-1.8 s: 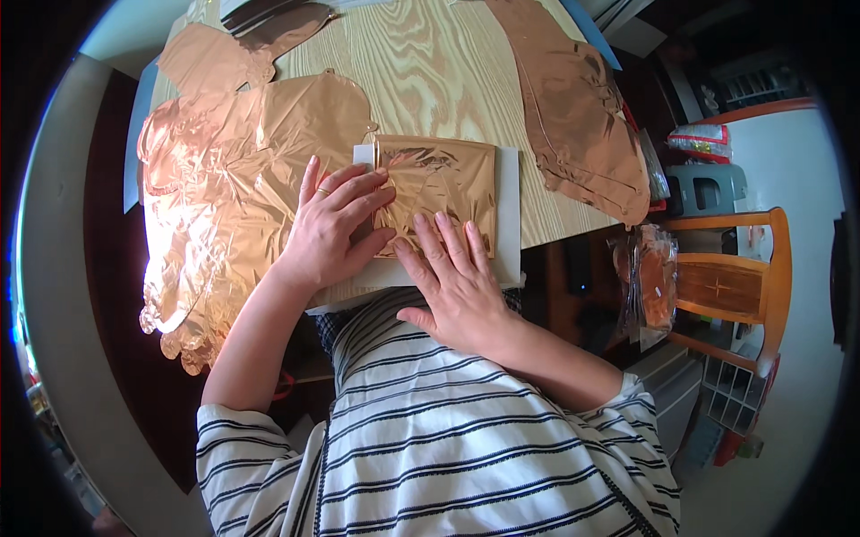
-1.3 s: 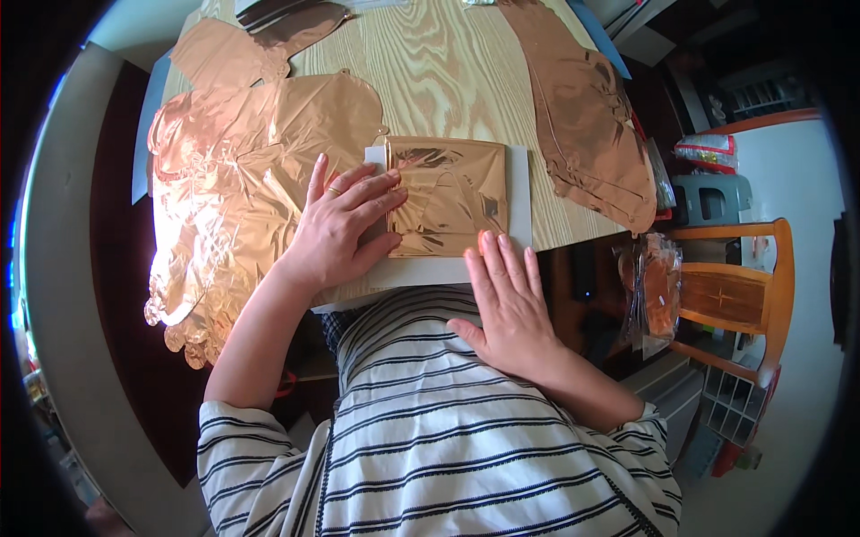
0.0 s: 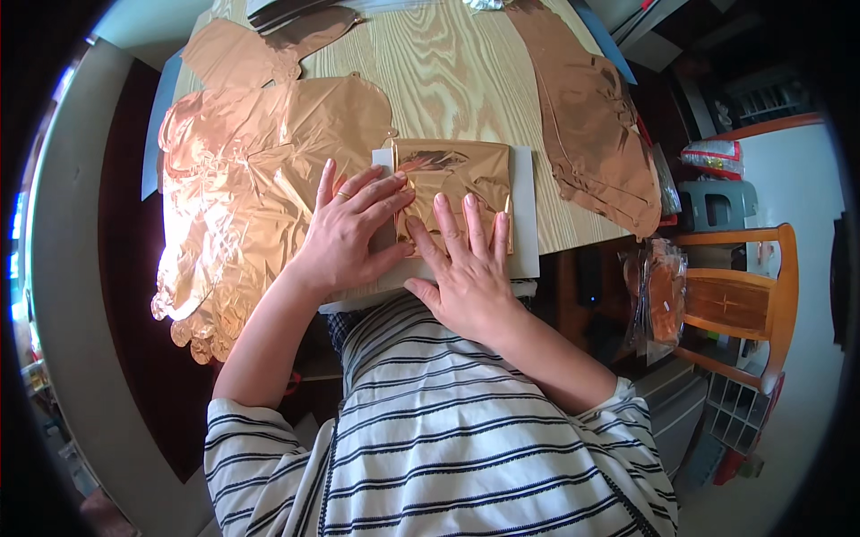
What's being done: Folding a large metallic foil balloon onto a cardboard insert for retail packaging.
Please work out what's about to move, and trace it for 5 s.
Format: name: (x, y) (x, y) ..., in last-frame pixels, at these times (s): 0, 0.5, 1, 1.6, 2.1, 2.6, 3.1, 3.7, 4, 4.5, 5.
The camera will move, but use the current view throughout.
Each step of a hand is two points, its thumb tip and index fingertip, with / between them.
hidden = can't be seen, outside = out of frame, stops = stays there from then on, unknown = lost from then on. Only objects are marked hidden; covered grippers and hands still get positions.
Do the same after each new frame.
folded rose-gold foil balloon: (453, 199) (452, 200) (451, 201) (453, 202) (451, 201) (452, 204) (450, 209) (453, 211) (456, 212) (464, 208) (480, 217)
white cardboard insert: (456, 215) (456, 215) (456, 215) (456, 215) (452, 218) (452, 219) (447, 222) (454, 227) (462, 228) (473, 226) (485, 235)
left hand: (402, 245)/(411, 195) (394, 216)/(398, 179) (403, 161)/(388, 126) (403, 151)/(396, 127) (398, 145)/(392, 123) (400, 151)/(395, 129) (400, 151)/(397, 132) (401, 150)/(400, 133) (403, 153)/(400, 139) (405, 156)/(401, 146) (408, 177)/(401, 165)
right hand: (409, 284)/(414, 220) (407, 289)/(410, 224) (407, 290)/(408, 225) (408, 290)/(404, 227) (409, 273)/(412, 212) (430, 147)/(432, 140) (426, 148)/(433, 144) (524, 275)/(516, 291) (527, 271)/(519, 270) (547, 278)/(516, 254) (535, 257)/(516, 234)

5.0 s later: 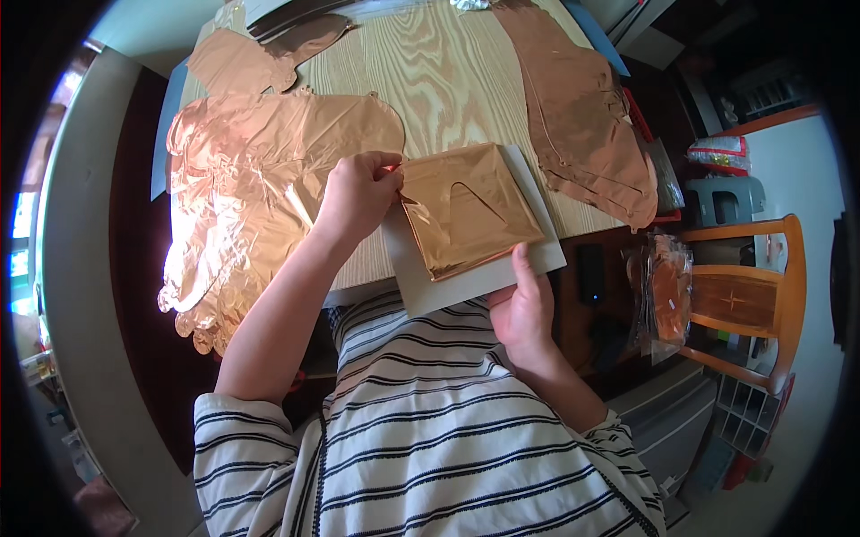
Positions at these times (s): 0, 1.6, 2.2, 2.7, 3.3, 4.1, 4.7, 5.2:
folded rose-gold foil balloon: (468, 209) (463, 211) (476, 210) (477, 216) (473, 214) (466, 205) (450, 200) (455, 202)
left hand: (398, 173)/(393, 162) (396, 170)/(384, 147) (417, 173)/(416, 152) (422, 169)/(421, 170) (425, 165)/(417, 166) (445, 197)/(428, 172) (446, 236)/(423, 169) (447, 239)/(425, 170)
right hand: (521, 246)/(504, 225) (478, 257)/(485, 238) (496, 257)/(507, 234) (492, 263)/(506, 237) (483, 267)/(498, 238) (474, 248)/(481, 231) (507, 209)/(525, 161) (457, 200)/(471, 140)

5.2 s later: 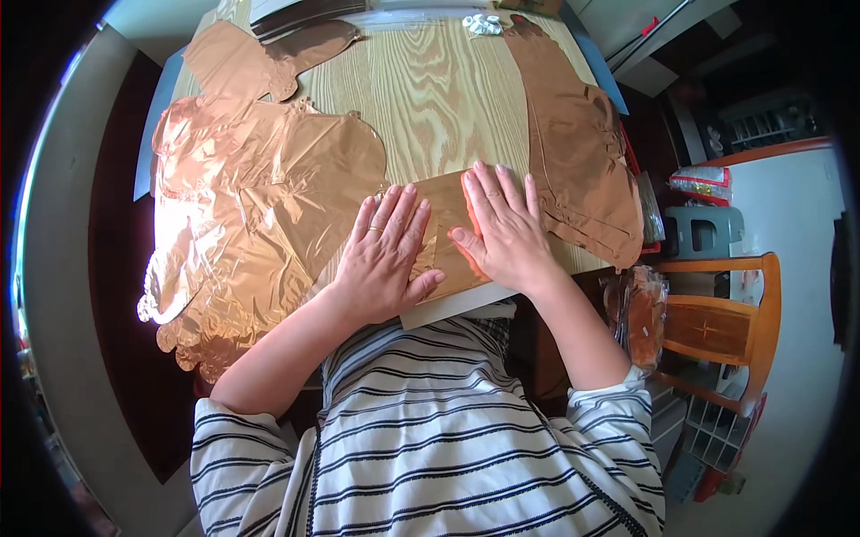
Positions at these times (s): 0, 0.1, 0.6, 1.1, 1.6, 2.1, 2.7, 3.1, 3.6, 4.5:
folded rose-gold foil balloon: (450, 236) (449, 235) (432, 233) (434, 233) (432, 234) (438, 230) (439, 228) (441, 225) (438, 225) (439, 238)
white cardboard insert: (458, 247) (457, 246) (438, 244) (439, 247) (438, 248) (443, 245) (446, 244) (462, 244) (648, 174) (417, 211)
left hand: (440, 274)/(424, 202) (435, 276)/(416, 204) (424, 265)/(389, 197) (416, 241)/(393, 180) (405, 230)/(393, 176) (435, 242)/(423, 189) (440, 240)/(419, 181) (440, 234)/(418, 180) (442, 242)/(417, 180) (429, 243)/(404, 183)
right hand: (452, 233)/(471, 173) (453, 232)/(472, 172) (450, 231)/(471, 173) (449, 225)/(457, 171) (445, 227)/(454, 175) (442, 228)/(451, 173) (511, 290)/(501, 295) (525, 277)/(512, 264) (683, 243)/(676, 226) (484, 198)/(483, 171)

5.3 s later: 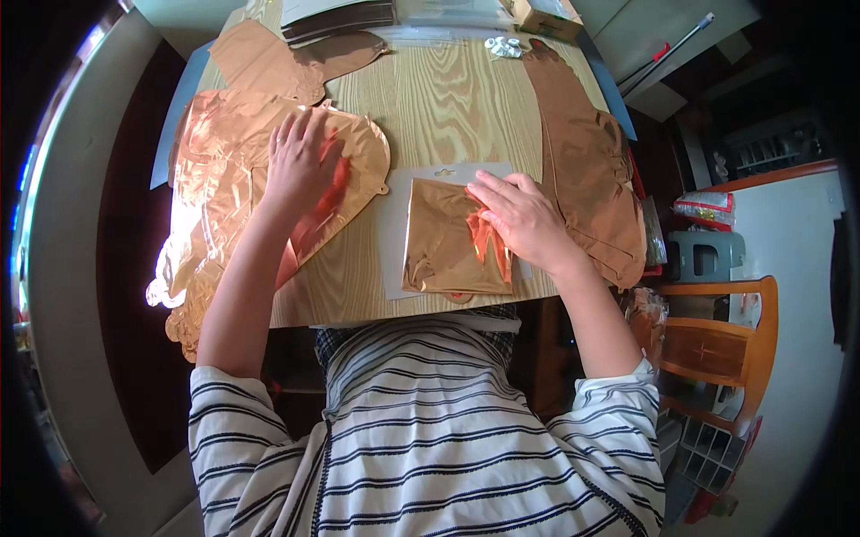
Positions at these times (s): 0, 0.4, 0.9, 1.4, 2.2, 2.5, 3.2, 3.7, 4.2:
white cardboard insert: (450, 230) (451, 232) (470, 225) (462, 230) stops
left hand: (340, 149)/(327, 120) (432, 198)/(429, 175) (442, 217)/(447, 193) (440, 227)/(445, 190) (456, 183)/(446, 181) (459, 183)/(452, 181) (463, 181)/(439, 170) (447, 232)/(442, 177) (445, 235)/(441, 178)
right hand: (488, 214)/(475, 185) (489, 212)/(480, 183) (519, 279)/(517, 298) (509, 265)/(505, 266) (504, 236)/(501, 221) (504, 230)/(501, 209) (507, 240)/(508, 218) (502, 233)/(505, 211) (453, 214)/(469, 169)

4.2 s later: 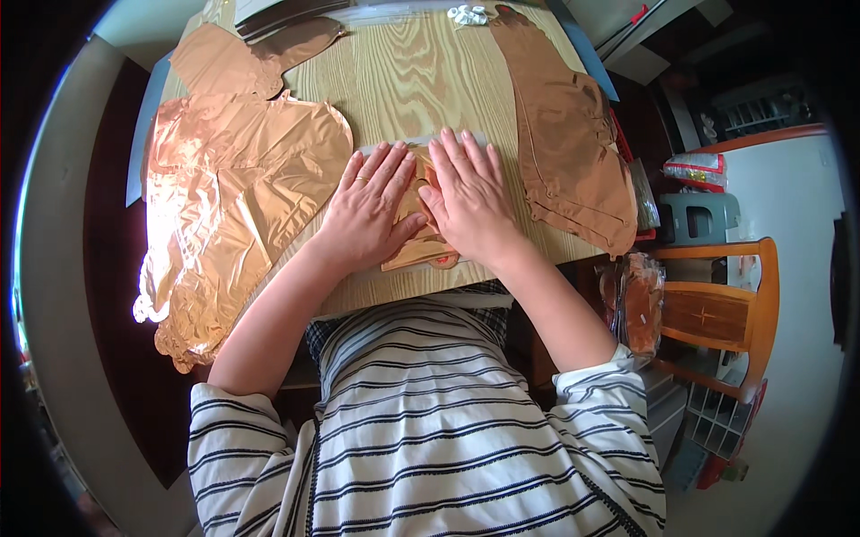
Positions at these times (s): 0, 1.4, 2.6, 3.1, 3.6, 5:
folded rose-gold foil balloon: (425, 205) (423, 225) (431, 232) (438, 234) (438, 231) (427, 218)
white cardboard insert: (423, 200) (423, 200) (423, 200) (423, 200) (423, 200) (427, 223)
left hand: (420, 216)/(409, 156) (392, 210)/(402, 166) (397, 219)/(405, 189) (394, 212)/(406, 190) (370, 187)/(389, 148) (399, 252)/(408, 220)
right hand: (426, 192)/(439, 144) (441, 216)/(451, 169) (473, 218)/(479, 176) (481, 279)/(472, 261) (484, 265)/(478, 248) (484, 266)/(472, 244)

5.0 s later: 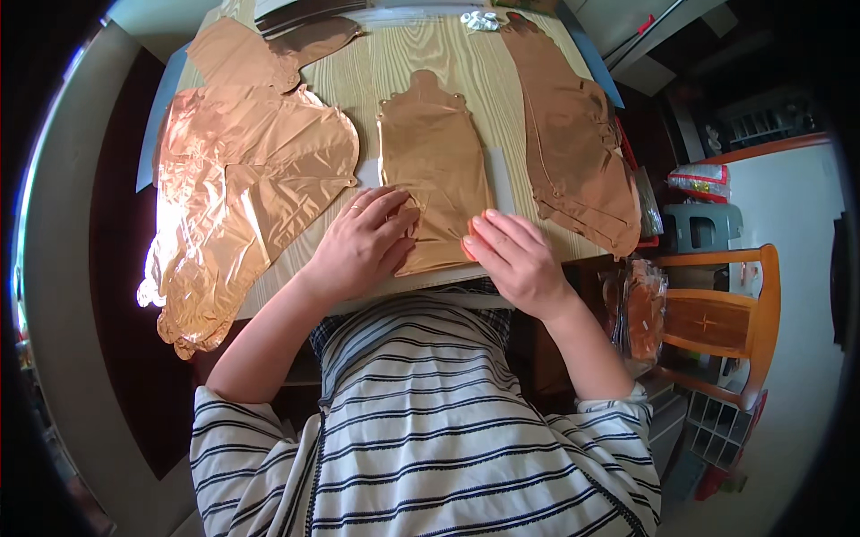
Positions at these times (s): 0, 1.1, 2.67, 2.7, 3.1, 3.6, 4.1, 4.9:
folded rose-gold foil balloon: (437, 212) (452, 270) (449, 333) (450, 335) (448, 351) (442, 317) (445, 316) (436, 303)
white cardboard insert: (437, 215) (449, 275) (450, 342) (450, 343) (447, 354) (442, 329) (447, 327) (437, 312)
left hand: (408, 244)/(418, 213) (392, 251)/(345, 175) (378, 301)/(383, 277) (378, 302)/(383, 279) (375, 316)/(371, 306) (374, 268)/(365, 246) (443, 277)/(442, 261) (416, 257)/(413, 251)
right hand: (491, 261)/(480, 238) (498, 316)/(497, 308) (518, 298)/(509, 274) (518, 298)/(510, 276) (521, 311)/(517, 296) (502, 272)/(498, 267) (499, 271)/(493, 264) (512, 303)/(500, 272)

